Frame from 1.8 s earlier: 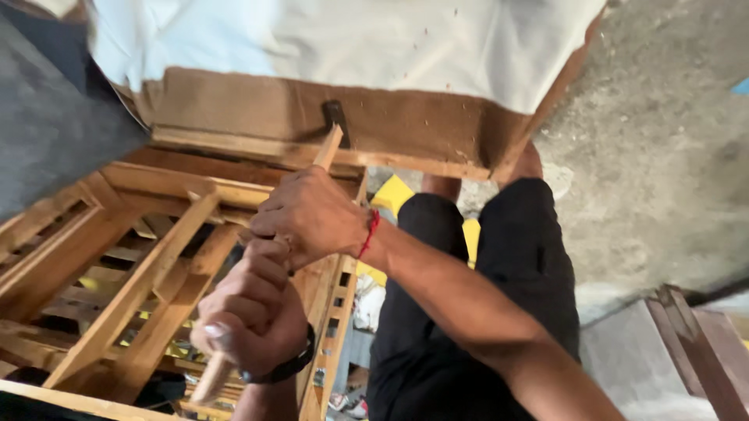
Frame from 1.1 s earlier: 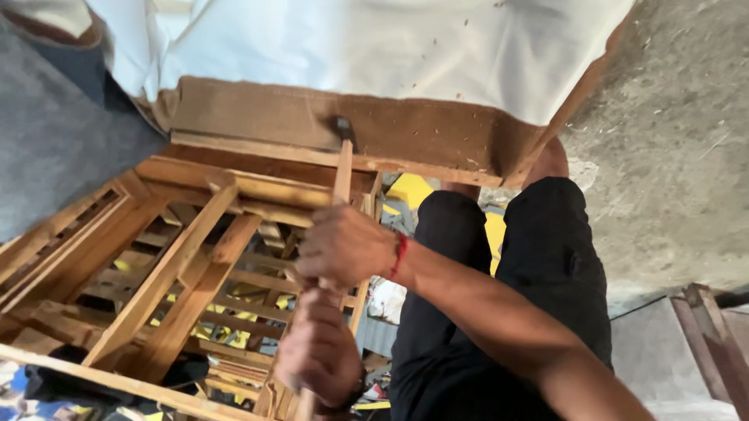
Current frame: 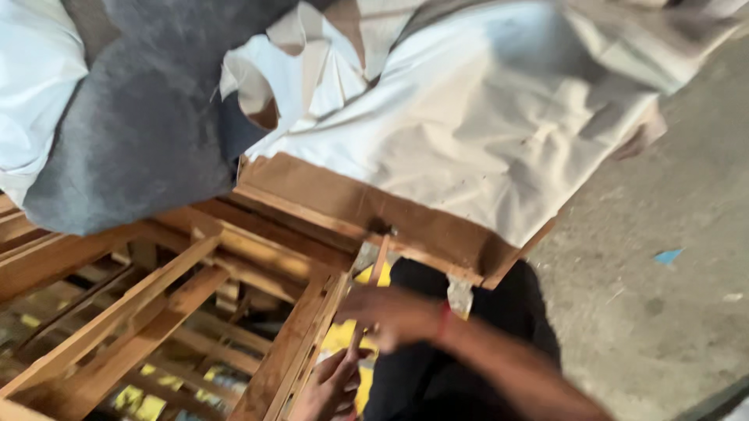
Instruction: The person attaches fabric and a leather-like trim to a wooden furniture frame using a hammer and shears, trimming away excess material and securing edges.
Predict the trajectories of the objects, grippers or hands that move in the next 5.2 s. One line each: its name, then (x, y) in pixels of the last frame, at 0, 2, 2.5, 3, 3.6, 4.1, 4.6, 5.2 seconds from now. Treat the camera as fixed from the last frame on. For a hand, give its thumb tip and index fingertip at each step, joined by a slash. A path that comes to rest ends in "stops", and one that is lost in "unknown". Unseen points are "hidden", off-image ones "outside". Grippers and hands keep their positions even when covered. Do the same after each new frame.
wooden-handled hammer: (372, 284) (373, 310) (330, 257) (331, 262) (331, 265) (326, 262) (333, 267) (332, 256)
black-handled shears: hidden hidden (390, 238) (413, 222) (394, 222) (373, 243) (385, 229) (398, 216)
left hand: (348, 363)/(365, 364) (409, 351)/(412, 350) (385, 256)/(378, 264) (375, 249)/(377, 259) (372, 242)/(370, 251) (372, 244)/(369, 254) (369, 253)/(369, 262) (374, 246)/(373, 257)
right hand: (363, 334)/(341, 317) outside (410, 242)/(381, 231) (425, 219)/(402, 208) (396, 223)/(395, 205) (375, 243)/(375, 230) (384, 226)/(380, 218) (395, 210)/(389, 205)

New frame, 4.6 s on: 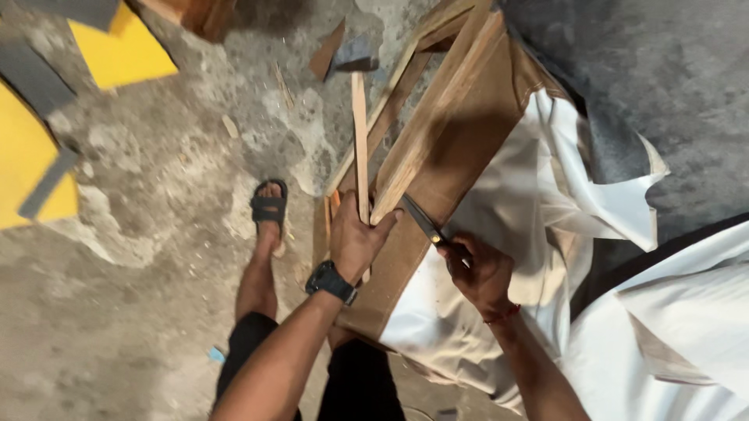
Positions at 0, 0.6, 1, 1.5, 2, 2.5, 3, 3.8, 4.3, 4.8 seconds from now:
wooden-handled hammer: (359, 134) (368, 131) (364, 140) (361, 130) (361, 134) (364, 128) (362, 141) (364, 134) (347, 144) (490, 228)
black-handled shears: (434, 237) (427, 237) (424, 253) (424, 235) (433, 237) (428, 230) (430, 240) (430, 219) (475, 280) (460, 285)
left hand: (399, 208)/(370, 193) (399, 209)/(371, 195) (395, 208)/(370, 197) (400, 213)/(367, 204) (397, 210)/(367, 201) (396, 210)/(367, 203) (387, 200)/(367, 204) (390, 210)/(365, 201) (368, 211)/(353, 210) (446, 319)/(442, 288)
right hand: (443, 242)/(450, 237) (441, 241)/(446, 235) (431, 254)/(442, 253) (431, 248)/(450, 245) (445, 254)/(453, 244) (443, 241)/(444, 234) (447, 252)/(445, 248) (451, 235)/(458, 238) (480, 300)/(486, 291) (462, 314)/(462, 297)

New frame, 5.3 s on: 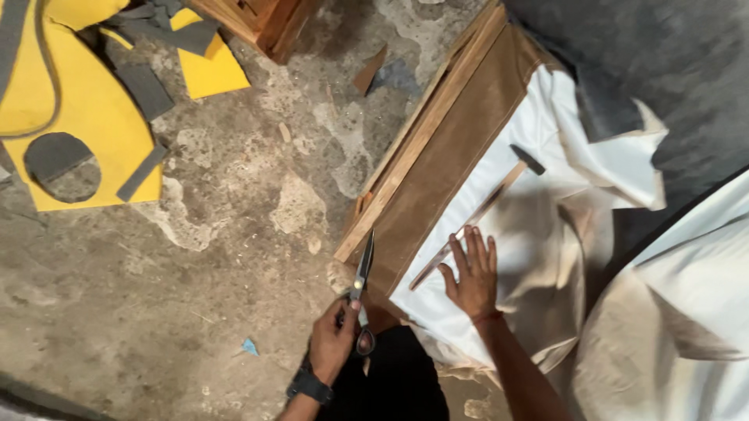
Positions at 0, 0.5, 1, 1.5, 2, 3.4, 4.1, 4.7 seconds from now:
black-handled shears: (359, 284) (374, 287) (379, 289) (378, 277) (381, 286) (453, 200) (462, 169) (462, 169)
left hand: (357, 299)/(357, 312) (380, 305)/(384, 316) (380, 309)/(393, 321) (382, 307)/(389, 311) (385, 303)/(391, 311) (364, 240)/(347, 208) (278, 256)/(259, 249) (351, 258)/(337, 247)
right hand: (442, 263)/(453, 235) (439, 263)/(452, 235) (443, 264)/(449, 238) (390, 289)/(382, 269) (398, 296)/(387, 275) (438, 207)/(449, 191) (402, 172)/(422, 156) (399, 171)/(418, 156)

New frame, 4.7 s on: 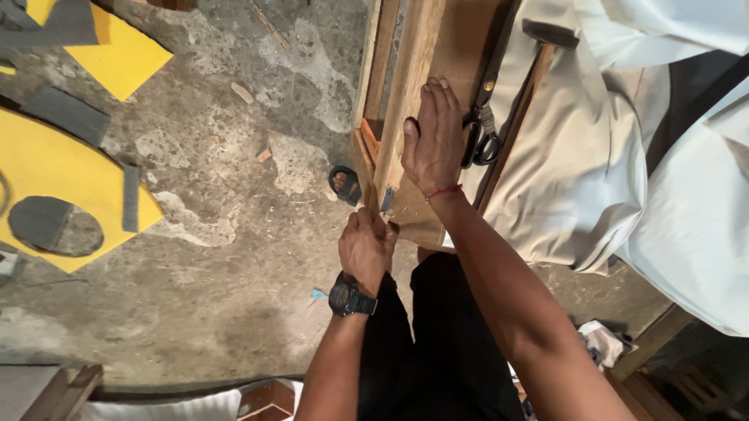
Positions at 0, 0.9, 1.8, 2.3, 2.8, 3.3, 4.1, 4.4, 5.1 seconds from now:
black-handled shears: (488, 89) (488, 89) (488, 89) (453, 157) (327, 132) (339, 107) (341, 100) (349, 95) (348, 79)
left hand: (394, 225)/(375, 220) (383, 229)/(378, 217) (365, 288)/(361, 286) (396, 254)/(379, 235) (308, 175)/(302, 163) (309, 131)/(314, 120) (310, 122)/(322, 119) (320, 116)/(326, 114) (326, 97)/(325, 106)
right hand: (410, 116)/(425, 85) (413, 120)/(424, 90) (414, 270)/(412, 248) (428, 175)/(437, 160) (394, 92)/(432, 71) (395, 99)/(431, 93) (395, 103)/(427, 90) (403, 114)/(429, 101) (439, 123)/(451, 108)

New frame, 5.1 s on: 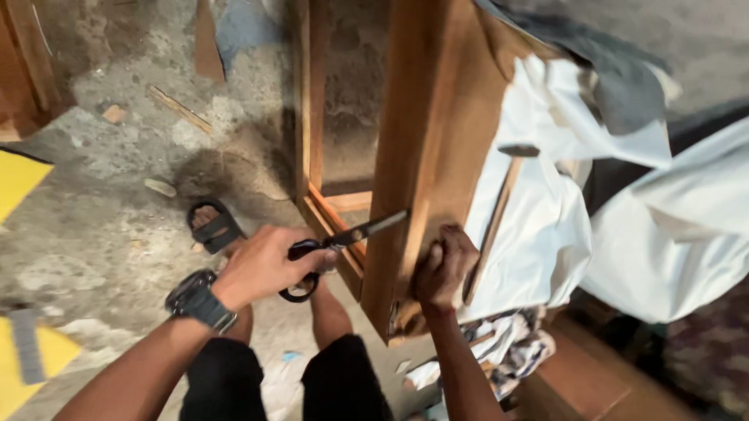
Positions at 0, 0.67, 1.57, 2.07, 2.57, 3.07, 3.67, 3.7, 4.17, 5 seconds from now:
wooden-handled hammer: (496, 216) (496, 216) (496, 216) (496, 216) (496, 201) (421, 317) (438, 338) (464, 347) (397, 338) (451, 352)
black-handled shears: (351, 236) (340, 232) (355, 232) (361, 221) (340, 215) (342, 218) (342, 215) (337, 218) (327, 221) (316, 229)
left hand: (334, 260)/(325, 257) (336, 243)/(304, 247) (339, 203)/(325, 223) (338, 208)/(328, 227) (327, 189)/(312, 220) (331, 190)/(319, 220) (334, 186)/(324, 212) (333, 186)/(323, 211) (326, 191)/(319, 220) (314, 197)/(305, 224)
right hand: (437, 245)/(444, 230) (432, 242)/(439, 228) (432, 246)/(443, 230) (434, 243)/(445, 226) (478, 247)/(501, 231) (435, 374)/(424, 374) (424, 399)/(418, 392) (433, 403)/(428, 397) (419, 403)/(418, 394) (410, 404)/(405, 396)

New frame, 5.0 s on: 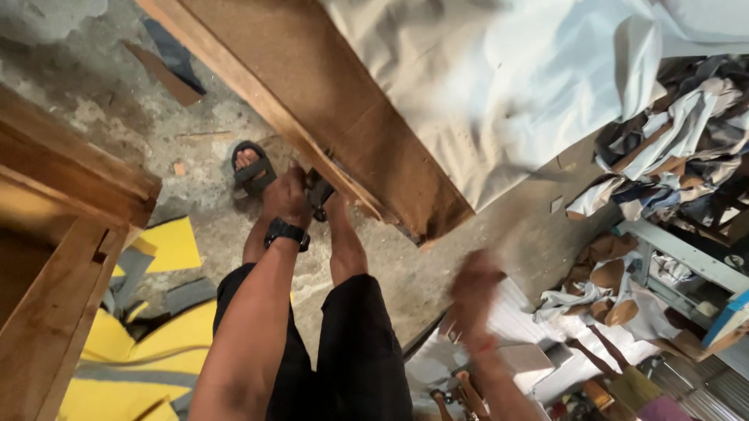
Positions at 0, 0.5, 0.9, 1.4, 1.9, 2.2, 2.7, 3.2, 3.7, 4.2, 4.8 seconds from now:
wooden-handled hammer: (506, 222) (485, 235) (513, 212) (365, 318) (419, 241) (241, 270) (288, 254) (273, 261) (279, 276) (243, 250) (255, 281)
black-handled shears: (315, 187) (308, 179) (307, 184) (301, 191) (307, 199) (307, 199) (253, 216) (249, 226) (267, 220) (260, 221) (239, 224)
left hand: (292, 167)/(307, 187) (293, 160)/(302, 181) (287, 165)/(300, 185) (280, 165)/(294, 177) (319, 278)/(301, 255) (273, 355)/(245, 346) (349, 335)/(328, 343) (335, 322)/(307, 332) (338, 326)/(311, 340) (337, 317)/(303, 336) (324, 344)/(293, 366)
right hand: (477, 281)/(476, 274) (475, 288)/(467, 281) (470, 274)/(466, 262) (387, 332)/(390, 319) (400, 289)/(382, 282) (325, 257)/(349, 216) (252, 221)/(255, 204) (250, 229)/(253, 212) (264, 218)/(267, 191) (261, 219)/(260, 194) (249, 240)/(233, 211)

